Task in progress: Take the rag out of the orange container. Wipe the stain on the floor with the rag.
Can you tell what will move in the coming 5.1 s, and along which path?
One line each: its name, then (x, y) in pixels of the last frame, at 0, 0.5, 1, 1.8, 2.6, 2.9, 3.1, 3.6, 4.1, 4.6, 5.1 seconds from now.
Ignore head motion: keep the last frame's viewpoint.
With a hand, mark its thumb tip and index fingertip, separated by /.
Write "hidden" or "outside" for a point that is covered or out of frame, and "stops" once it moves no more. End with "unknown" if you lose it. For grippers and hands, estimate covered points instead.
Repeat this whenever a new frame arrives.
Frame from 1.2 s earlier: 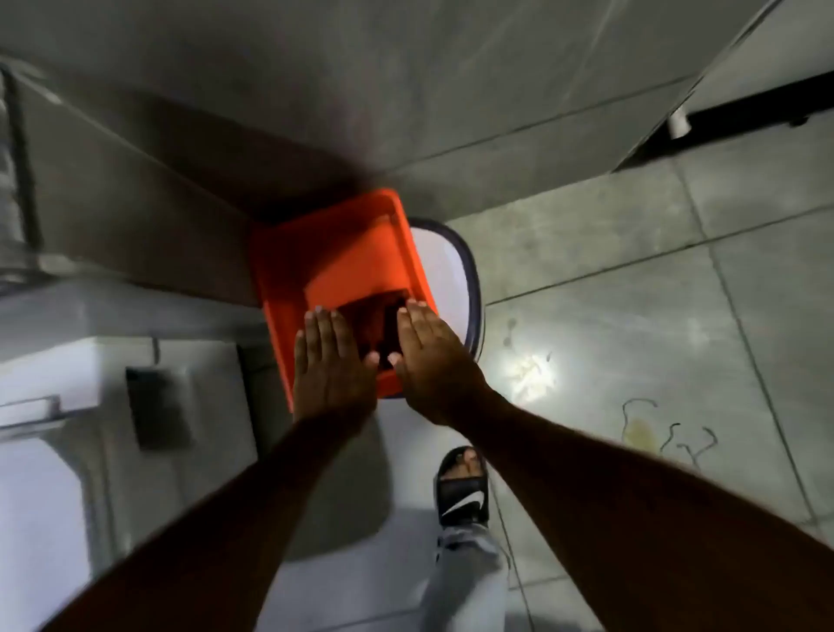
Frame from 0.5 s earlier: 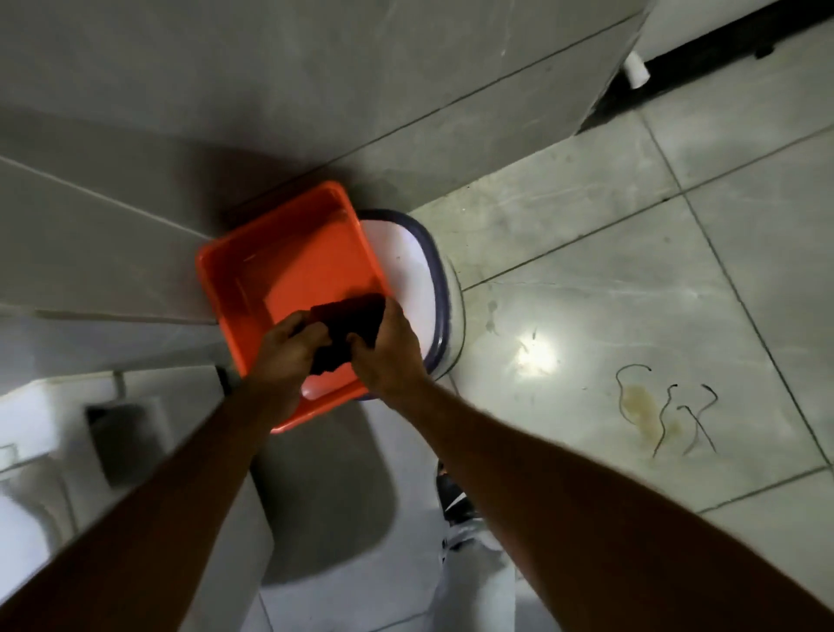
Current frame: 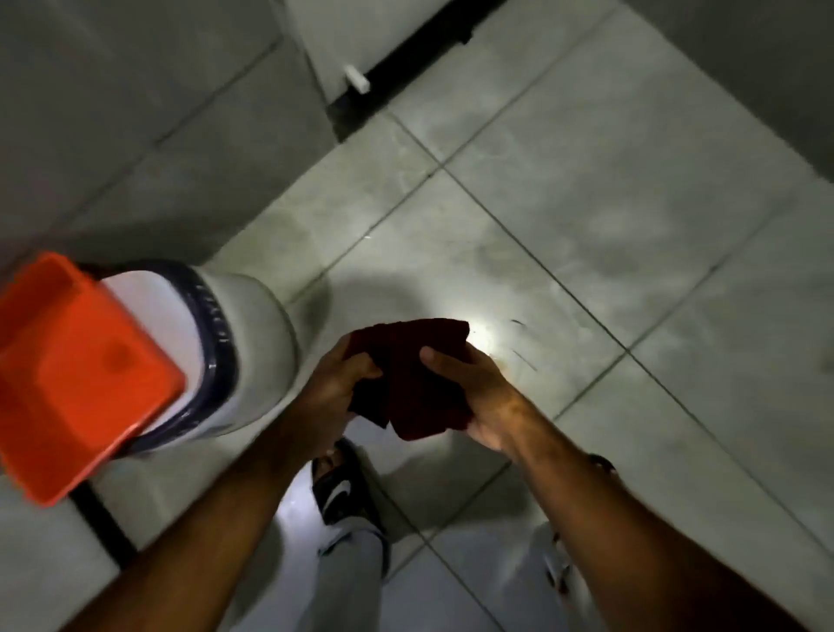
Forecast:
dark red rag: (409, 375) (526, 378) (535, 368) (523, 332) (480, 392) (480, 307) (515, 409) (488, 384) (512, 400) (550, 367) (586, 368)
left hand: (384, 370)/(393, 339) (512, 382)/(502, 361) (438, 411)/(423, 351) (432, 410)/(420, 350) (431, 406)/(403, 333) stops
right hand: (415, 359)/(416, 345) (537, 376)/(546, 362) (507, 379)/(529, 350) (492, 339)/(512, 314) (485, 423)/(462, 397) (455, 333)/(463, 301) (514, 441)/(494, 409) (476, 416)/(470, 378) (481, 419)/(496, 389) (520, 376)/(541, 355) (566, 381)/(581, 355)

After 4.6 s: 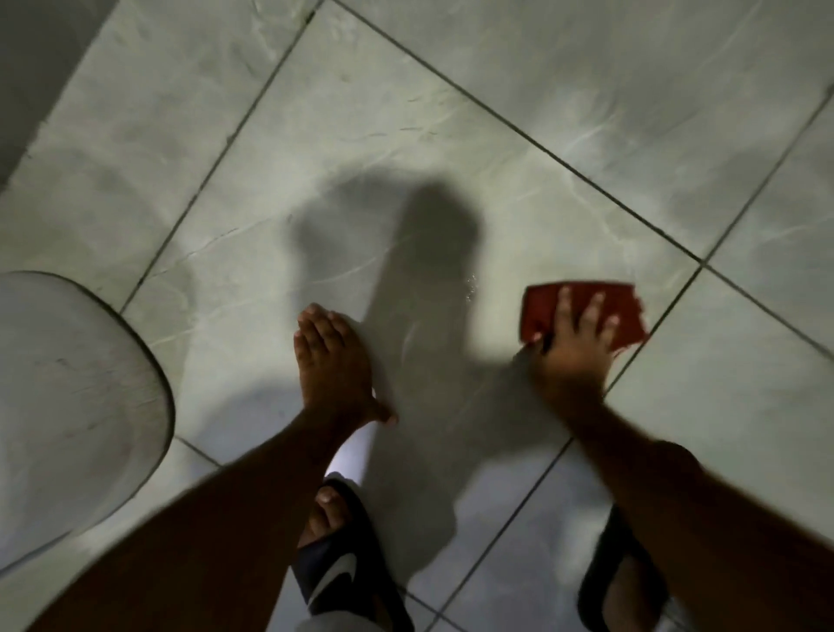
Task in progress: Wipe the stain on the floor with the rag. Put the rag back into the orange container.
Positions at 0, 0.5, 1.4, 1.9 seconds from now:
dark red rag: (581, 317) (638, 305) outside outside
left hand: (401, 420)/(329, 312) (397, 423)/(329, 313) outside outside
right hand: (535, 342)/(561, 298) (608, 332)/(626, 286) unknown

